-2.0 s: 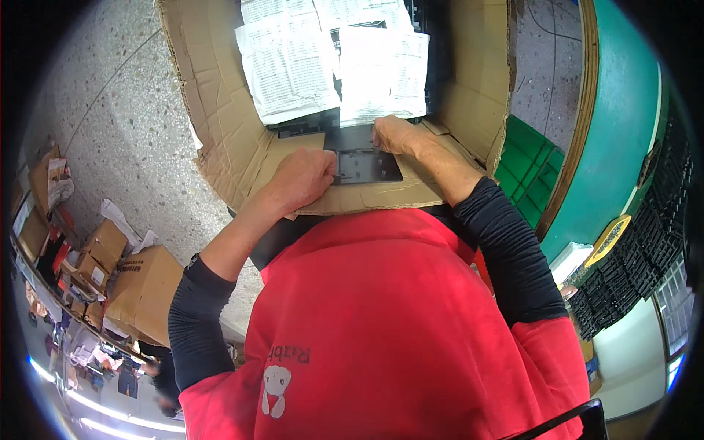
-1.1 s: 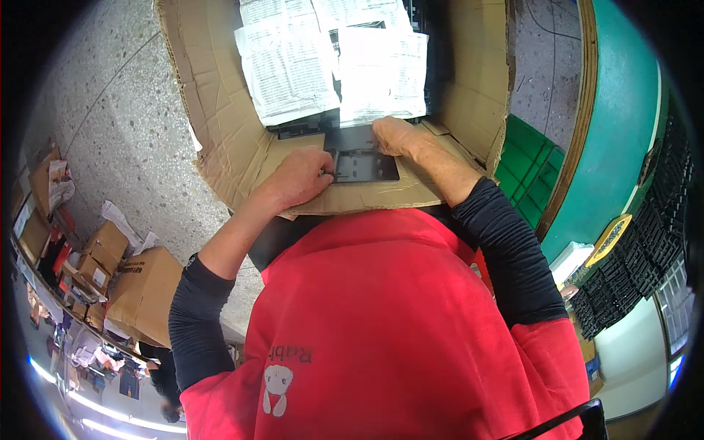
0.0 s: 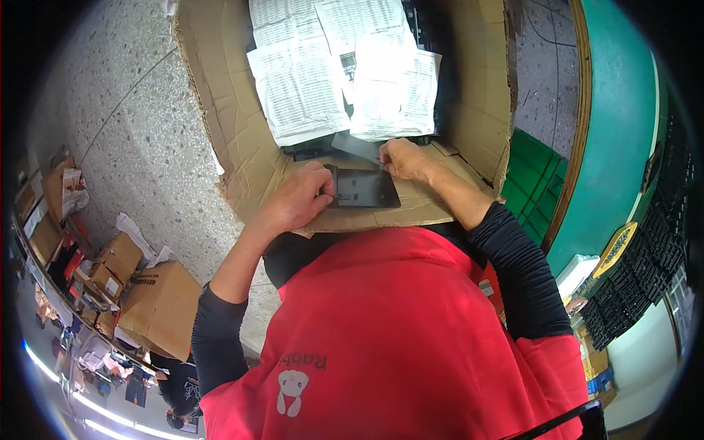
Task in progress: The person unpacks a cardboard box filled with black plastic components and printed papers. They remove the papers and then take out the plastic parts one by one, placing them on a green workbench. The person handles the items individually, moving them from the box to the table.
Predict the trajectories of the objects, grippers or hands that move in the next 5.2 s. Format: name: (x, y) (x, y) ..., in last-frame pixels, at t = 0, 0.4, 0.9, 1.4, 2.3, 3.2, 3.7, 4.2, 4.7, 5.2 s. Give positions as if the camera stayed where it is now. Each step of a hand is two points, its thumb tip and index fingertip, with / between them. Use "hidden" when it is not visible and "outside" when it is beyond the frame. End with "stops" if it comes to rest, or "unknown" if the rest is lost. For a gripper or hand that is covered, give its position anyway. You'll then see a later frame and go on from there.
black plastic plate: (364, 188) (363, 188) (358, 187) (367, 184) (362, 174) (309, 148) (316, 142) stops
black plastic plate: (357, 147) (353, 145) (350, 136) (348, 139) (346, 134) (320, 101) stops
left hand: (326, 198)/(323, 192) (322, 200)/(322, 193) (317, 194)/(318, 189) (331, 189)/(328, 186) (338, 188)/(337, 173) (292, 169)/(288, 151) (300, 158)/(293, 143) (295, 153)/(287, 138) (292, 151)/(284, 134) (292, 149)/(285, 129)
right hand: (392, 164)/(387, 159) (385, 162)/(383, 158) (371, 161)/(373, 156) (365, 159)/(373, 160) (368, 153)/(368, 149) (333, 123)/(336, 117) (341, 113)/(342, 110) (333, 122)/(340, 113) (332, 120)/(338, 116) (332, 122)/(339, 119)

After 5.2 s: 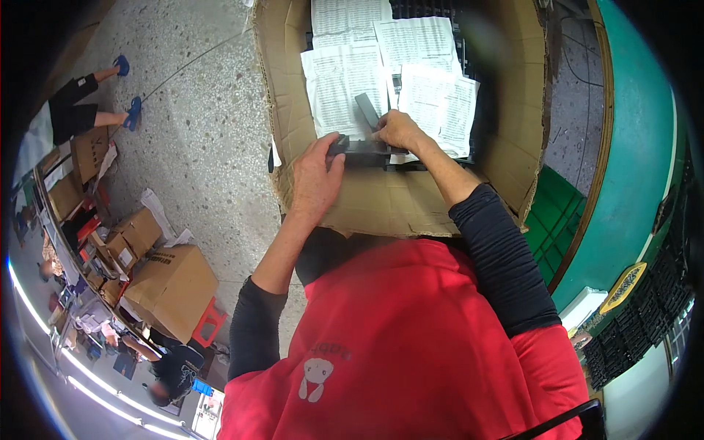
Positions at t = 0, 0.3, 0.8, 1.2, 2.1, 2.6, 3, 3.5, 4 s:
black plastic plate: (364, 154) (368, 156) (376, 151) (371, 160) (353, 145) (420, 211) (429, 254) (447, 257) (480, 267)
black plastic plate: (368, 114) (367, 114) (372, 112) (400, 103) (464, 163) (473, 196) (485, 198) hidden hidden
left hand: (342, 155)/(338, 136) (358, 152)/(342, 133) (366, 162)/(359, 144) (350, 162)/(352, 152) (343, 179)/(338, 155) (394, 221)/(394, 214) (415, 254)/(404, 254) (427, 257)/(420, 254) (407, 286)/(452, 305)
right hand: (378, 136)/(384, 135) (376, 136)/(383, 134) (379, 133)/(384, 130) (415, 117)/(414, 117) (482, 192)/(471, 190) (494, 226)/(480, 219) (486, 244)/(468, 230) (488, 253)/(469, 253) (525, 266)/(508, 250)

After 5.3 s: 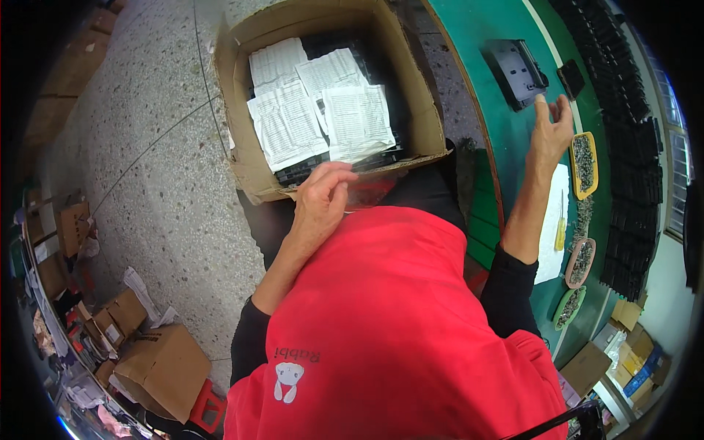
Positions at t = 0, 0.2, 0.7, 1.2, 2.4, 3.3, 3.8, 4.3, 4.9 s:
printed paper sheet: (276, 63) (276, 63) (276, 63) (276, 63) (279, 74) (281, 74) (282, 80) (281, 77) (289, 101)
printed paper sheet: (330, 70) (330, 70) (330, 70) (330, 70) (341, 101) (345, 120) (346, 128) stops
printed paper sheet: (287, 124) (287, 124) (287, 124) (287, 124) (287, 124) (288, 92) (281, 85) stops
left hand: (341, 184)/(350, 177) (342, 183)/(352, 178) (342, 185)/(349, 178) (339, 153)/(342, 148) (317, 108)/(298, 90) (293, 91)/(278, 78) (278, 96)/(276, 92) (279, 94)/(279, 90) (304, 118)/(305, 120)
right hand: (537, 93)/(557, 93) (501, 79)/(523, 64) (366, 162)/(378, 170) (353, 148)/(358, 148) (325, 117)/(328, 96) (333, 136)/(333, 116) (342, 141)/(337, 127) (341, 135)/(339, 126) (344, 141)/(339, 127)

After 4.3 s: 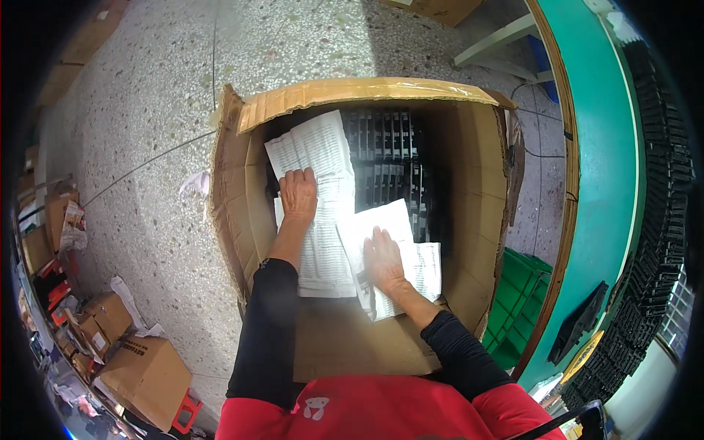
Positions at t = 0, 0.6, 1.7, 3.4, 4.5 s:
printed paper sheet: (311, 157) (318, 203) (331, 249) (320, 276) (329, 278)
printed paper sheet: (376, 242) (379, 244) (390, 243) (382, 241) (400, 256)
printed paper sheet: (322, 253) (322, 253) (347, 282) (349, 312) hidden
printed paper sheet: (417, 275) (417, 275) (417, 275) (412, 294) hidden
left hand: (306, 181)/(307, 174) (334, 228)/(333, 226) (370, 235)/(361, 201) (349, 278)/(348, 245) (344, 312)/(339, 279)
right hand: (371, 254)/(371, 240) (373, 259)/(370, 240) (375, 243)/(389, 216) (364, 279)/(367, 256) (370, 341)/(374, 333)

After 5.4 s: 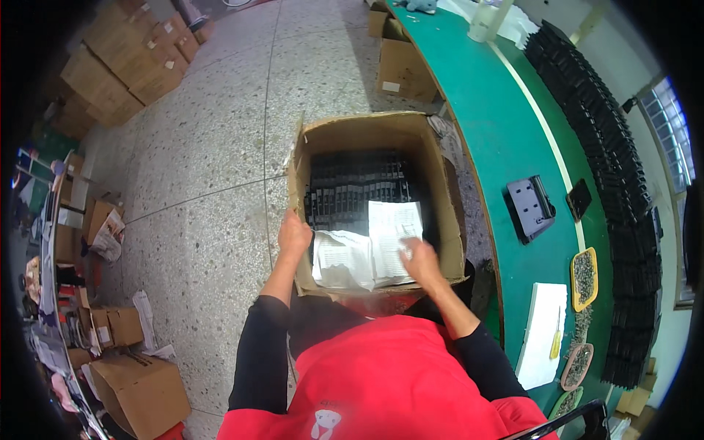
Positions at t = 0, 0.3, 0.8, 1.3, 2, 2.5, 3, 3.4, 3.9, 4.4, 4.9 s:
left hand: (304, 226)/(293, 216) (310, 225)/(295, 214) (314, 228)/(295, 218) (314, 228)/(295, 216) (299, 180)/(289, 175) (291, 185)/(288, 179) (300, 149)/(282, 127) (312, 140)/(298, 130) (307, 137)/(300, 131) (303, 138)/(300, 132) (301, 138)/(300, 126)
right hand: (401, 252)/(404, 242) (444, 234)/(466, 214) (447, 235)/(468, 216) (447, 233)/(466, 217) (447, 239)/(468, 220) (447, 240)/(471, 221) (445, 241)/(469, 221) (445, 247)/(471, 228) (445, 225)/(464, 202) (402, 179)/(405, 177) (407, 187)/(413, 191)

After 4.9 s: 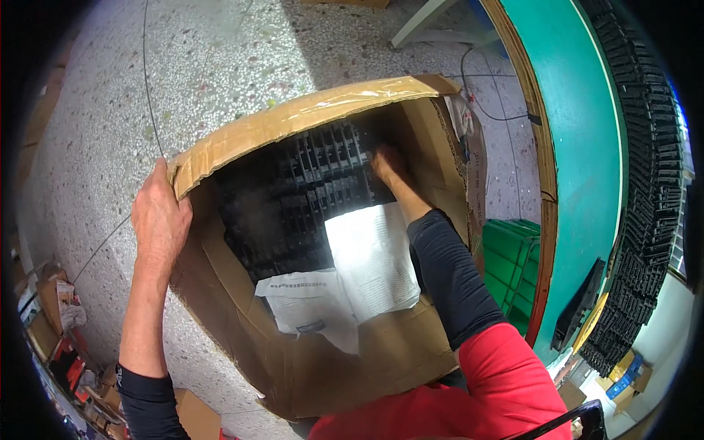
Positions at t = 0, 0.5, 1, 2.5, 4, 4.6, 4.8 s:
bunch of black plastic plates: hidden hidden hidden (398, 137) (400, 318) (574, 266) (583, 264)
large open cardboard box: (328, 242) (328, 238) (331, 237) (329, 240) (342, 249) stops
left hand: (171, 191)/(161, 161) (167, 197)/(157, 160) (169, 197)/(157, 162) (172, 199)/(157, 162) (186, 170)/(173, 160) stops
right hand: (370, 153)/(378, 154) (373, 151)/(376, 151) (367, 148)/(374, 143) (388, 144)/(406, 139) (414, 332)/(418, 314) (604, 277)/(605, 263) (605, 275)/(604, 264)

